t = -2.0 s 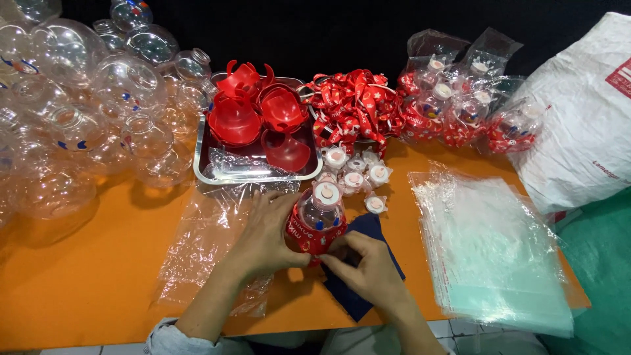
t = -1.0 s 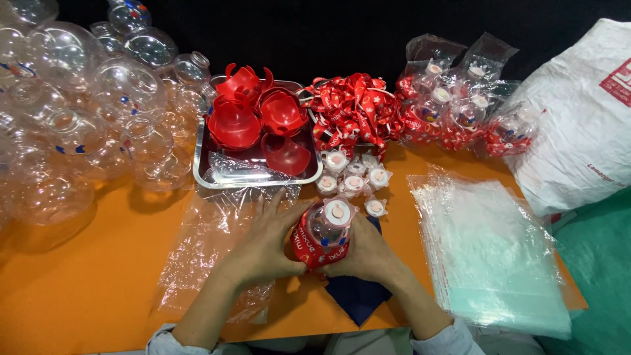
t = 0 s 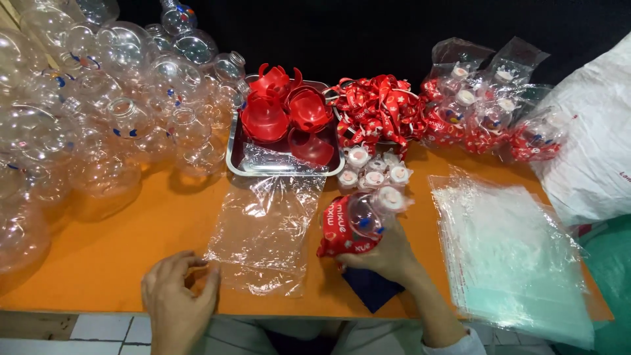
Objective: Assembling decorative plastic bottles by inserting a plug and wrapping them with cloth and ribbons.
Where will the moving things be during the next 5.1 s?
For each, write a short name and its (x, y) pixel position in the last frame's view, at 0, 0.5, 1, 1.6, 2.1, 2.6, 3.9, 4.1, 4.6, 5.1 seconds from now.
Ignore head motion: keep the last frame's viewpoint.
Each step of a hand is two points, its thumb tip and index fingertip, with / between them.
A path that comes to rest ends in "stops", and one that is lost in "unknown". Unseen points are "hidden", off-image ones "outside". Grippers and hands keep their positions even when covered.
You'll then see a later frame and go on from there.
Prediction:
clear plastic bottle with red ribbon and white cap: (357, 223) (327, 298) (322, 295) (342, 292) (342, 313) (342, 315) (361, 282) (369, 277) (365, 272) (359, 276)
clear plastic bag: (268, 225) (293, 217) (287, 218) (300, 219) (315, 214) (322, 217) (327, 203) (326, 201) (317, 212) (324, 209)
left hand: (218, 270)/(205, 266) (252, 270)/(249, 236) (245, 262)/(247, 239) (275, 256)/(272, 255) (304, 266)/(305, 258) (309, 265)/(309, 263) (312, 282)/(309, 257) (313, 282)/(315, 262) (299, 271)/(303, 263) (307, 276)/(311, 267)
right hand: (338, 257)/(352, 215) outside/(314, 274) (315, 345)/(307, 278) (334, 342)/(326, 280) (350, 299)/(338, 267) (381, 308)/(336, 273) (343, 312)/(363, 241) (348, 306)/(368, 236) (337, 291)/(366, 236) (329, 289)/(372, 236)

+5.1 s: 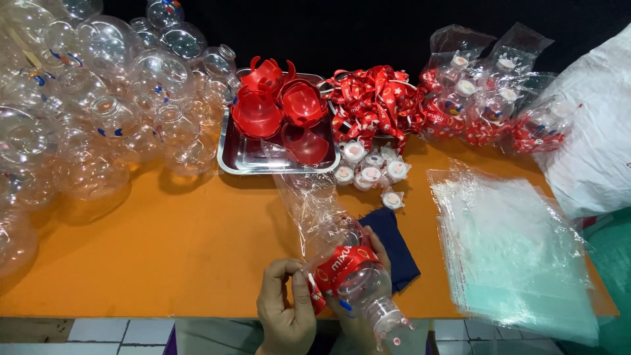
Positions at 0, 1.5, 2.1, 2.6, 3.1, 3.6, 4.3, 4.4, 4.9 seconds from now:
clear plastic bottle with red ribbon and white cap: (352, 276) (345, 272) (341, 270) (346, 268) (355, 258) (364, 247) (351, 241) (350, 243) (355, 238)
clear plastic bag: (311, 209) (310, 203) (310, 201) (316, 202) (332, 199) (334, 198) (317, 195) (318, 195) (329, 195)
left hand: (297, 277)/(301, 268) (316, 258)/(312, 254) (305, 246)/(307, 245) (314, 268)/(311, 258) (313, 263)/(311, 260) (324, 269)/(322, 267) (323, 264)/(315, 267) (317, 258)/(306, 271) (332, 268)/(325, 279)
right hand: (321, 290)/(366, 234) (319, 291)/(358, 244) (322, 304)/(353, 245) (317, 287)/(359, 238) (335, 277)/(364, 246) (341, 254)/(383, 235) (330, 253)/(362, 233) (331, 254)/(356, 240) (341, 246)/(347, 249)

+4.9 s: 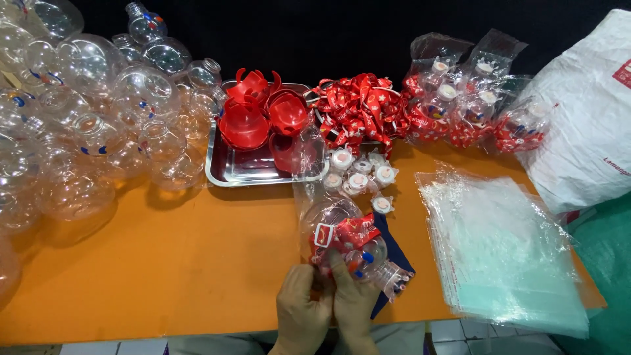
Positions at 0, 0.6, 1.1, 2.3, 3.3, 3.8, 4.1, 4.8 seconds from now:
clear plastic bottle with red ribbon and white cap: (347, 244) (350, 243) (345, 247) (325, 245) (341, 231) (336, 234) (336, 239) (327, 237)
clear plastic bag: (319, 202) (324, 204) (321, 202) (297, 207) (324, 206) (324, 213) (325, 215) (319, 217)
left hand: (326, 275)/(319, 286) (316, 262)/(307, 282) (308, 272)/(306, 271) (309, 267)/(301, 263) (303, 252)/(294, 246) (294, 248)/(289, 260) (311, 260)/(295, 238) (284, 253)/(288, 210)
right hand: (333, 253)/(339, 255) (335, 249)/(353, 233) (319, 264)/(348, 245) (311, 271)/(345, 230) (331, 246)/(348, 232) (346, 250)/(352, 232) (353, 250)/(355, 226) (336, 259)/(355, 247)

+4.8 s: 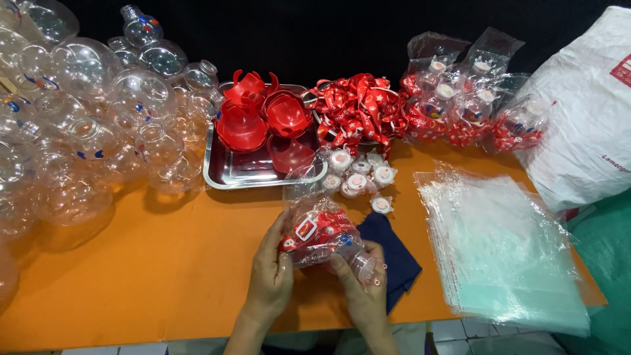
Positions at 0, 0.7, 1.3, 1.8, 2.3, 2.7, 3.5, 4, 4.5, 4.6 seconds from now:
clear plastic bottle with red ribbon and white cap: (326, 238) (340, 253) (343, 252) (336, 244) (324, 232) (317, 229) (314, 229) (310, 212) (305, 218) (308, 219)
clear plastic bag: (317, 217) (330, 235) (335, 241) (329, 235) (322, 232) (316, 231) (316, 228) (314, 209) (305, 215) (308, 216)
left hand: (283, 254)/(287, 211) (299, 258)/(296, 228) (326, 283)/(314, 289) (314, 252)/(309, 262) (295, 212)/(301, 233) (296, 221)/(288, 243) (319, 229)/(306, 199) (318, 214)/(296, 187) (281, 222)/(266, 221) (282, 208)/(277, 221)
right hand: (335, 259)/(354, 247) (320, 275)/(363, 237) (330, 267)/(367, 234) (317, 269)/(348, 221) (310, 257)/(324, 200) (311, 247)/(319, 197) (348, 228)/(336, 219) (323, 210)/(324, 161) (311, 199)/(317, 170) (308, 205)/(314, 172)

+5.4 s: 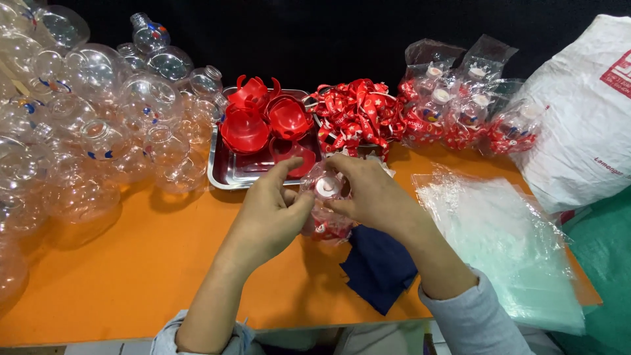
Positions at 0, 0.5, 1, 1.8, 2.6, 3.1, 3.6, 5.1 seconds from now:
clear plastic bottle with red ribbon and white cap: (327, 207) (330, 211) (334, 206) (332, 196) (331, 197) (329, 196) (327, 197) (309, 221)
clear plastic bag: (327, 202) (333, 208) (336, 205) (334, 197) (335, 191) (334, 193) (330, 193) (311, 212)
left hand: (310, 198)/(302, 163) (317, 211)/(330, 157) (354, 206)/(354, 180) (334, 179)/(335, 177) (347, 218)/(338, 175) (347, 227)/(325, 148) (338, 211)/(329, 171) (295, 207)/(291, 192)
right hand: (329, 202)/(324, 163) (320, 258)/(325, 218) (324, 248)/(323, 240) (336, 247)/(340, 235) (350, 184)/(351, 188) (348, 218)/(352, 203) (352, 200)/(353, 193) (338, 194)/(344, 194)

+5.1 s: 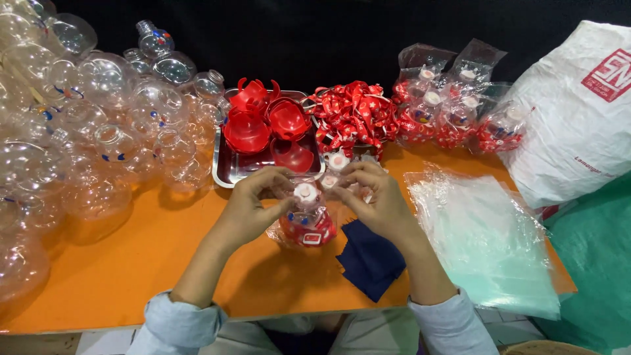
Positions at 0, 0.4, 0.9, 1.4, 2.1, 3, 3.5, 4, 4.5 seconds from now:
clear plastic bottle with red ribbon and white cap: (308, 215) (300, 208) (304, 210) (303, 212) (305, 212) (436, 150) (497, 137) (493, 139) (495, 147)
clear plastic bag: (309, 207) (300, 200) (303, 200) (302, 202) (304, 207) (440, 143) (501, 131) (498, 133) (500, 139)
left hand: (295, 203)/(291, 190) (279, 192)/(268, 193) (284, 199)/(277, 194) (276, 184)/(268, 174) (280, 196)/(296, 186) (439, 154)/(430, 134) (488, 159)/(494, 122) (488, 169)/(483, 123) (490, 178)/(477, 120)
right hand: (333, 191)/(338, 191) (348, 170)/(353, 164) (327, 190)/(333, 169) (324, 174)/(325, 171) (313, 200)/(304, 177) (462, 148)/(433, 141) (531, 116)/(507, 120) (525, 125)/(518, 126) (528, 133)/(542, 132)

